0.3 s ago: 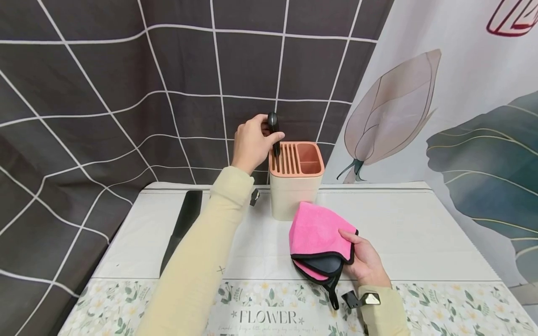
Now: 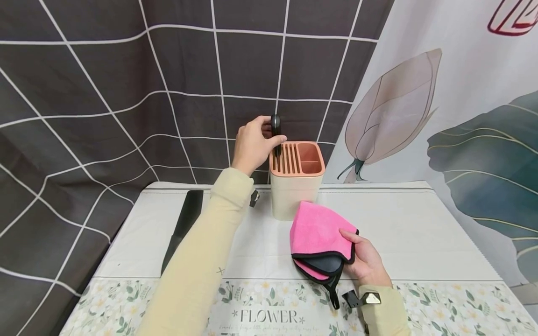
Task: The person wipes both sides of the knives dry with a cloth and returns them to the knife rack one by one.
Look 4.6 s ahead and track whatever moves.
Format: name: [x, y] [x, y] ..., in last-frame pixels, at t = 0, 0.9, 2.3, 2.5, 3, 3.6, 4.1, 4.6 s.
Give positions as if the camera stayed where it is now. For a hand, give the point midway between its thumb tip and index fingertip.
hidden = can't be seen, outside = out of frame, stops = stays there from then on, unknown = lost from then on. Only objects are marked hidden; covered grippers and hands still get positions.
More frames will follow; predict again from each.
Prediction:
left hand: [283, 127] [203, 168] [171, 254] [170, 259] [172, 265] [171, 258] stops

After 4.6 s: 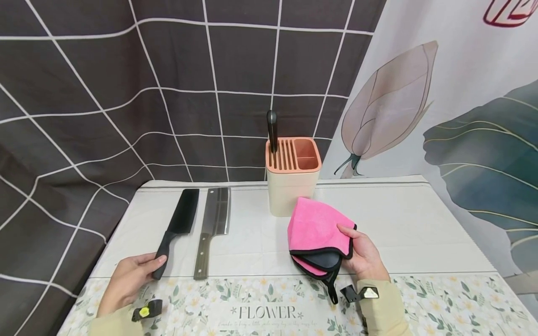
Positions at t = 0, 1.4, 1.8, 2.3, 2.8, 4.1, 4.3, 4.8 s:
all-black cleaver knife: [177, 227] [210, 235] [222, 239] [243, 241] [257, 239] [250, 237] [250, 238] [265, 240]
pink cloth with black trim: [319, 236] [326, 231] [328, 228] [326, 226] [313, 226] [289, 236] [289, 237] [301, 232]
left hand: [164, 257] [167, 256] [175, 255] [199, 250] [217, 244] [231, 243] stops
right hand: [340, 224] [347, 220] [347, 216] [341, 215] [321, 219] [276, 249] [276, 250] [290, 241]

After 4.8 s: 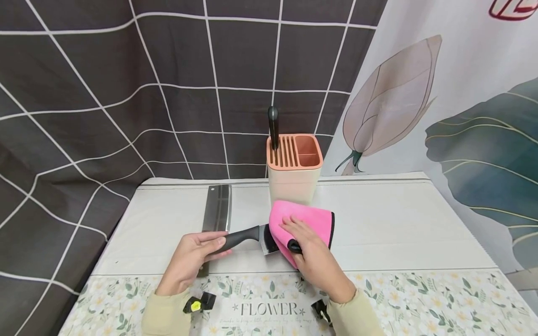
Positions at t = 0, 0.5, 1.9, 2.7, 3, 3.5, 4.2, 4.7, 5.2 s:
all-black cleaver knife: [268, 238] [269, 237] [266, 235] [257, 234] [253, 234] [253, 234] [271, 238] stops
pink cloth with black trim: [303, 230] [316, 225] [315, 216] [288, 232] [290, 233] [291, 233] [312, 226] [324, 223] [334, 225]
right hand: [292, 238] [307, 229] [328, 218] [290, 242] [279, 249] [280, 250] [298, 237] [325, 229] [349, 214]

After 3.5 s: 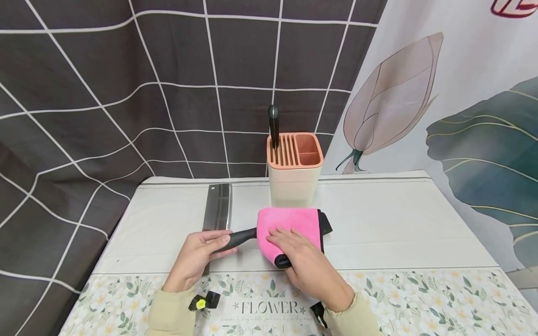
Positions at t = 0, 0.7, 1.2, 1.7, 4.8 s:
all-black cleaver knife: [254, 233] [272, 237] [271, 236] [269, 235] [275, 228]
pink cloth with black trim: [292, 231] [312, 225] [325, 222] [334, 224] [301, 246]
right hand: [281, 249] [298, 236] [325, 228] [349, 213] [319, 225]

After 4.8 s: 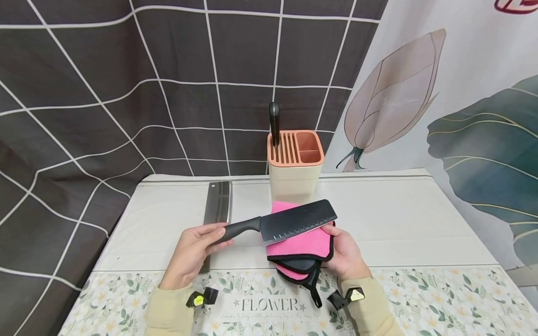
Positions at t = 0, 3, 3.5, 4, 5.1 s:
all-black cleaver knife: [276, 226] [280, 228] [277, 227] [272, 225] [263, 219]
pink cloth with black trim: [301, 244] hidden hidden [310, 241] [319, 238]
left hand: [228, 229] [233, 230] [229, 229] [225, 225] [214, 217]

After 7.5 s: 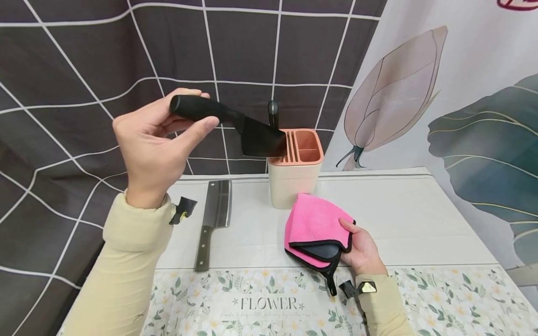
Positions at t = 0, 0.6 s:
all-black cleaver knife: [248, 131] [259, 117]
left hand: [211, 106] [240, 82]

